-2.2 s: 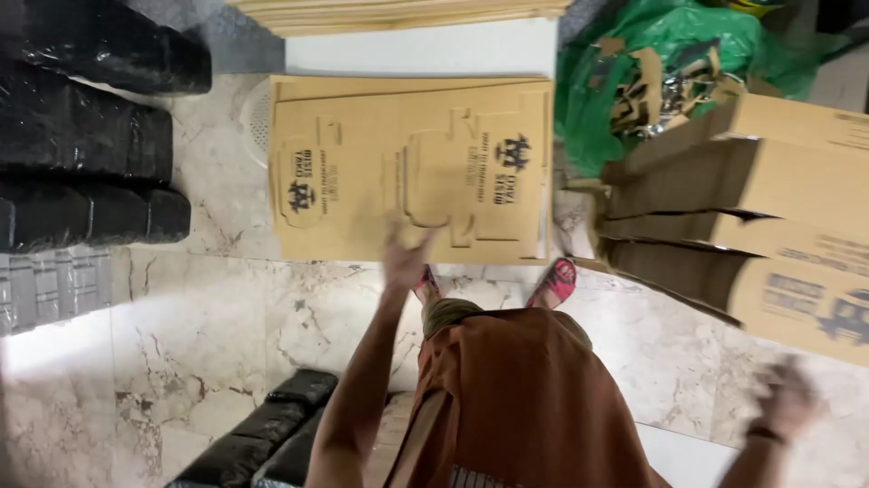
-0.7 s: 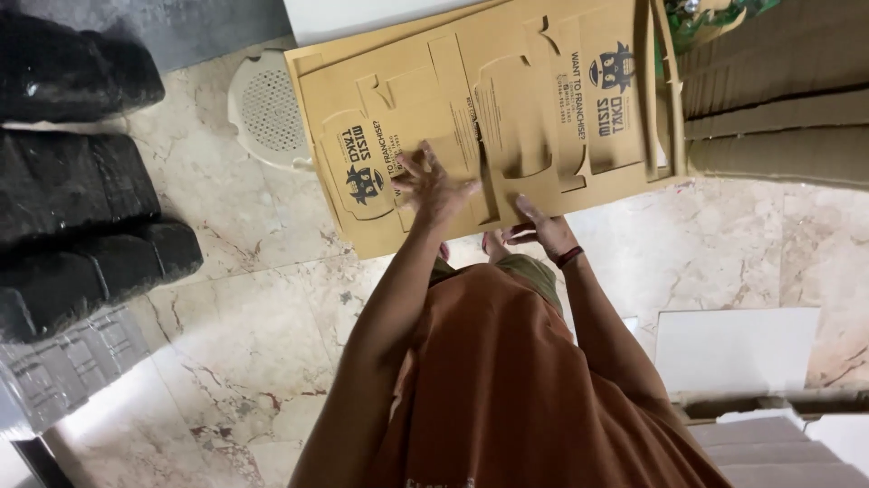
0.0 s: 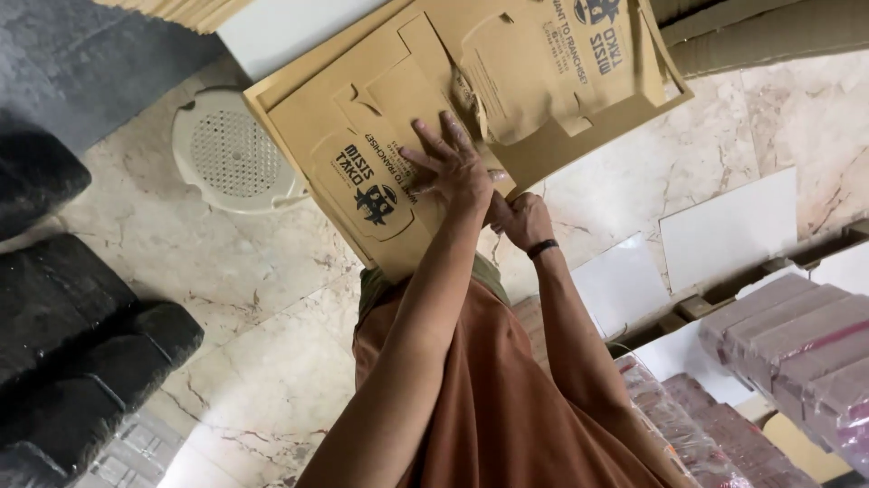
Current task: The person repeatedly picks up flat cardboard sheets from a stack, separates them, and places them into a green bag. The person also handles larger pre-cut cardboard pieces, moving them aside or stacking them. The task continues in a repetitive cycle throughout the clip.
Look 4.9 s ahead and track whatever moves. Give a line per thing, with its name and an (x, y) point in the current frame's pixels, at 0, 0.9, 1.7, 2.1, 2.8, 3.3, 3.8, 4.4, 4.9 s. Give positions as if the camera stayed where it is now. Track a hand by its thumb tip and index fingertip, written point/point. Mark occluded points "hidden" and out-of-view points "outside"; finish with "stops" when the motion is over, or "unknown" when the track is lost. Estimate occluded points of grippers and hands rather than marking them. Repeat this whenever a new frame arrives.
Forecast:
die-cut cardboard sheet frames: (468, 115) (481, 133) (490, 130) (490, 131) (483, 114) (498, 110) (485, 106) (507, 130) (493, 120)
left hand: (482, 174)/(445, 116) (441, 236)/(471, 171) (434, 202)/(468, 183) (435, 208)/(458, 214) (374, 250)/(322, 260) (391, 249)/(354, 262) (425, 287)/(425, 278) (428, 304)/(418, 294) (410, 299)/(391, 288)
right hand: (484, 197)/(492, 223) (449, 236)/(451, 225) (461, 225)/(459, 222) (445, 216)/(463, 214) (452, 231)/(446, 226) (625, 113)/(607, 112) (667, 4)/(665, 1) outside (702, 34)/(703, 25)

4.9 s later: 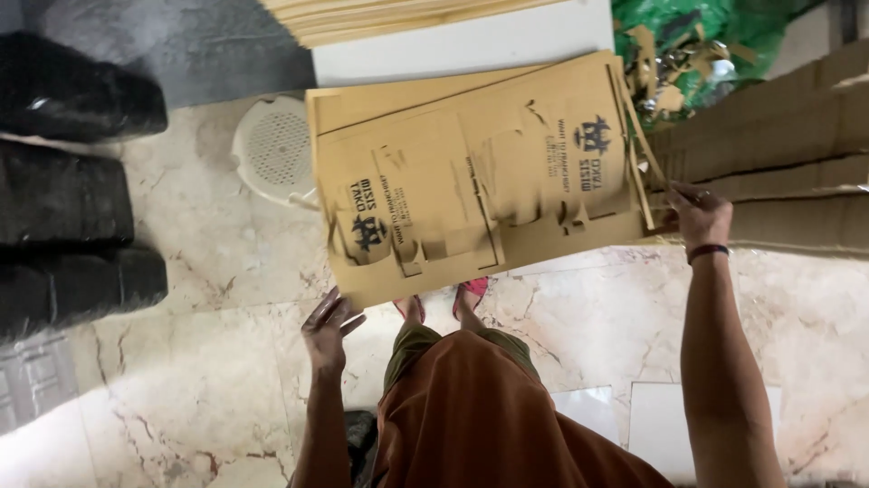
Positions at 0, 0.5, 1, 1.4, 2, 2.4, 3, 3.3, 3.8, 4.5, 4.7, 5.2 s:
die-cut cardboard sheet frames: (478, 183) (473, 186) (468, 181) (473, 186) (471, 190) (479, 186) (486, 197) (486, 197) (495, 179) (496, 195) (493, 206) (498, 205)
left hand: (348, 304)/(338, 289) (326, 274)/(315, 257) (329, 290)/(321, 273) (350, 295)/(340, 281) (356, 278)/(348, 279) (353, 265)/(355, 261) (368, 290)/(346, 268) (365, 284)/(363, 279) (298, 215)/(302, 194) (338, 249)/(348, 250) (354, 276)/(362, 272) (354, 226)/(350, 234)
right hand: (666, 192)/(670, 186) (693, 153)/(698, 146) (658, 180)/(660, 178) (645, 202)/(647, 195) (639, 201)/(639, 195) (665, 182)/(664, 185) (655, 219)/(669, 211) (657, 205)/(660, 210) (752, 98)/(747, 105) (723, 181)/(723, 208) (682, 238)/(674, 233) (637, 231)/(654, 236)

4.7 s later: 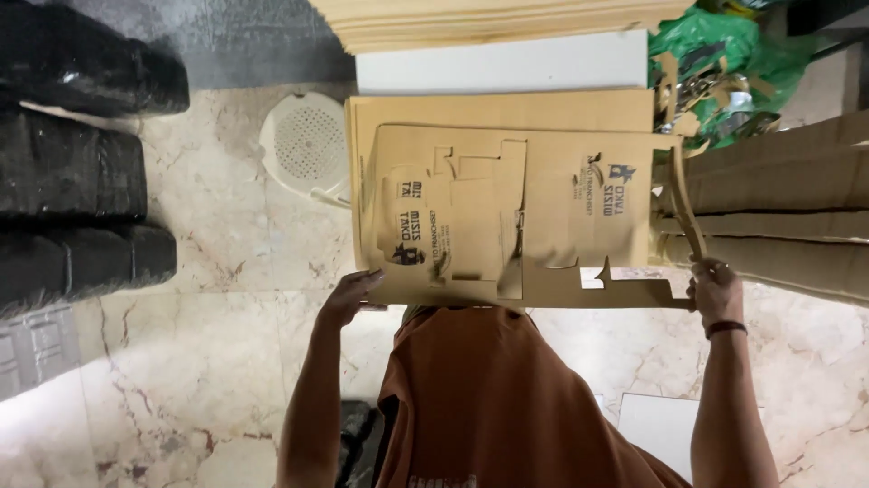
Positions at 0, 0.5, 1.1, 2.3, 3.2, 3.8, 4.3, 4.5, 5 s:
die-cut cardboard sheet frames: (520, 220) (524, 219) (497, 221) (558, 196) (583, 150) (569, 134) outside outside outside
left hand: (383, 277)/(389, 272) (384, 228)/(378, 234) (380, 234)/(370, 233) (344, 148)/(335, 167) (330, 95)/(322, 92) outside outside outside (363, 15)/outside
right hand: (698, 265)/(690, 260) (656, 255)/(670, 260) (642, 264)/(658, 260) outside/(867, 142) outside unknown

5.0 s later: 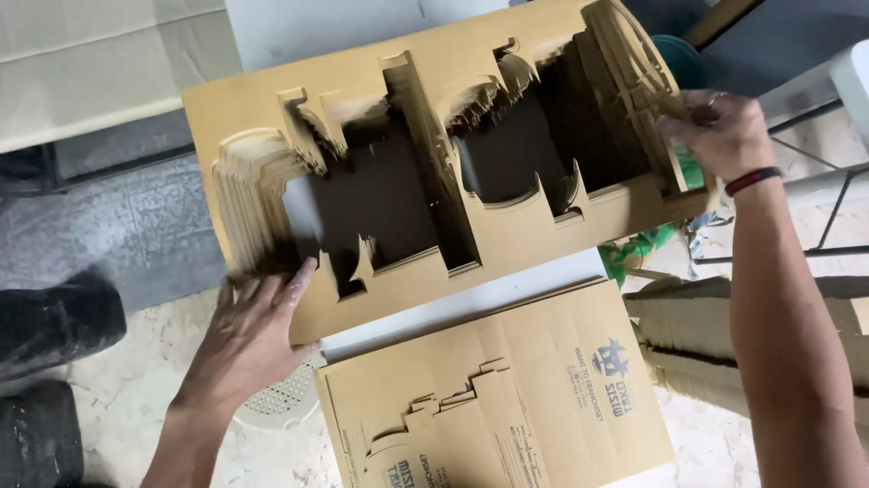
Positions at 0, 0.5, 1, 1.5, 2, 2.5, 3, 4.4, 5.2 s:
die-cut cardboard sheet frames: (441, 169) (429, 166) (428, 166) (416, 168) (426, 167) (427, 157) stops
bundle of cut-out box blanks: (455, 436) (455, 436) (455, 436) (455, 436) (455, 436) (446, 444) (464, 445) (502, 420) outside
left hand: (319, 352)/(309, 260) (311, 349)/(307, 262) (307, 346)/(306, 260) (306, 347)/(301, 265) (321, 348)/(308, 262) outside/(359, 484) (471, 463)/(447, 416) outside/(439, 487) outside
right hand: (659, 125)/(667, 104) (650, 154)/(675, 131) (648, 160)/(688, 128) (618, 244)/(608, 178) (664, 162)/(690, 136) (536, 477)/(546, 450) outside outside/(637, 461) outside

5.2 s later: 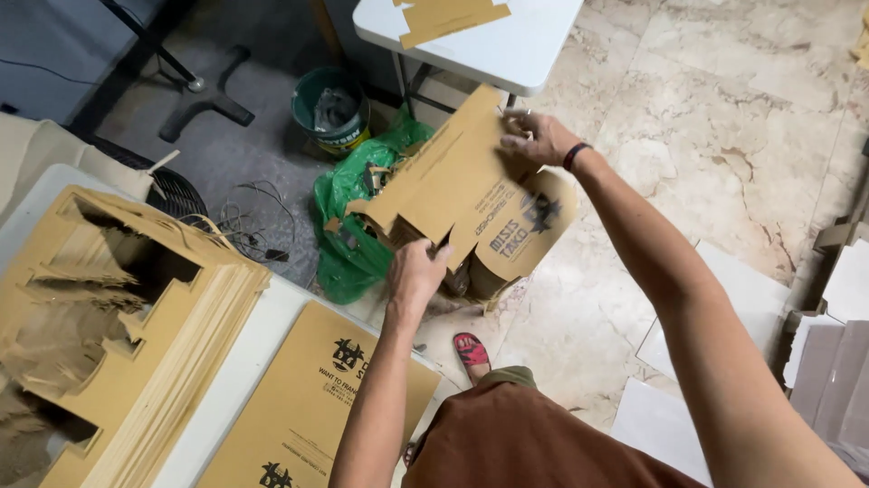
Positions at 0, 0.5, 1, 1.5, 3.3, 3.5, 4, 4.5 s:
bundle of cut-out box blanks: (468, 190) (466, 195) (480, 207) stops
bundle of printed cardboard sheets: (312, 413) (312, 413) (294, 460) (319, 441) (337, 462) (317, 467) (302, 474) (306, 471)
left hand: (445, 245)/(437, 250) (462, 278)/(447, 272) (369, 395)/(344, 382) outside outside outside (368, 379)/(311, 386) (375, 391)/(321, 383)
right hand: (507, 133)/(511, 109) (545, 171)/(530, 151) unknown

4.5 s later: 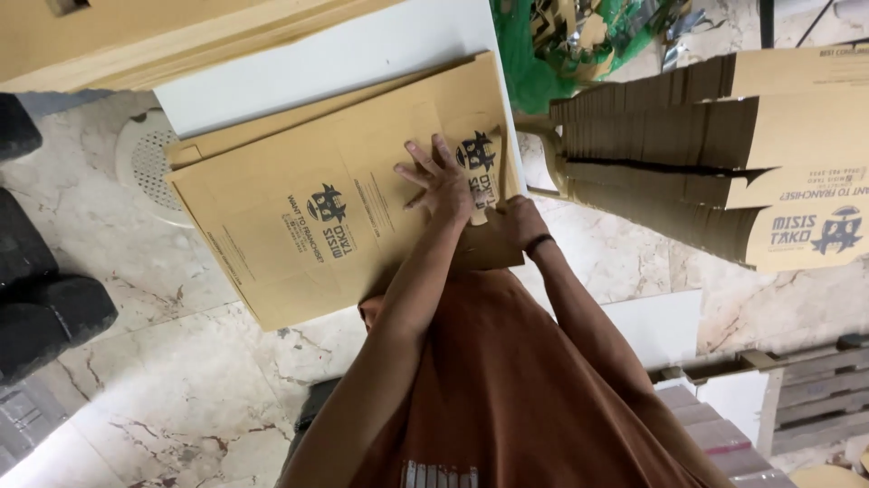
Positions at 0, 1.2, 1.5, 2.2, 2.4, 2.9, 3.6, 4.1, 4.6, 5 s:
bundle of printed cardboard sheets: (350, 197) (358, 183) (365, 182) (373, 227) (375, 229) (388, 258) (401, 246) (410, 242) (419, 254) (417, 249)
left hand: (471, 196)/(435, 142) (458, 197)/(482, 156) (462, 197)/(480, 155) (327, 164)/(310, 121) (339, 193)/(331, 134) (376, 242)/(437, 223) (390, 286)/(444, 244) (387, 273)/(441, 241) (417, 266)/(457, 237) (461, 262)/(471, 209)
right hand: (491, 227)/(500, 222) (445, 108)/(464, 127) (462, 108)/(472, 110) (527, 263)/(554, 270) (444, 298)/(437, 297) (370, 299)/(370, 283) (412, 284)/(408, 290) (407, 289)/(402, 288) (440, 280)/(424, 279) (448, 263)/(439, 267)

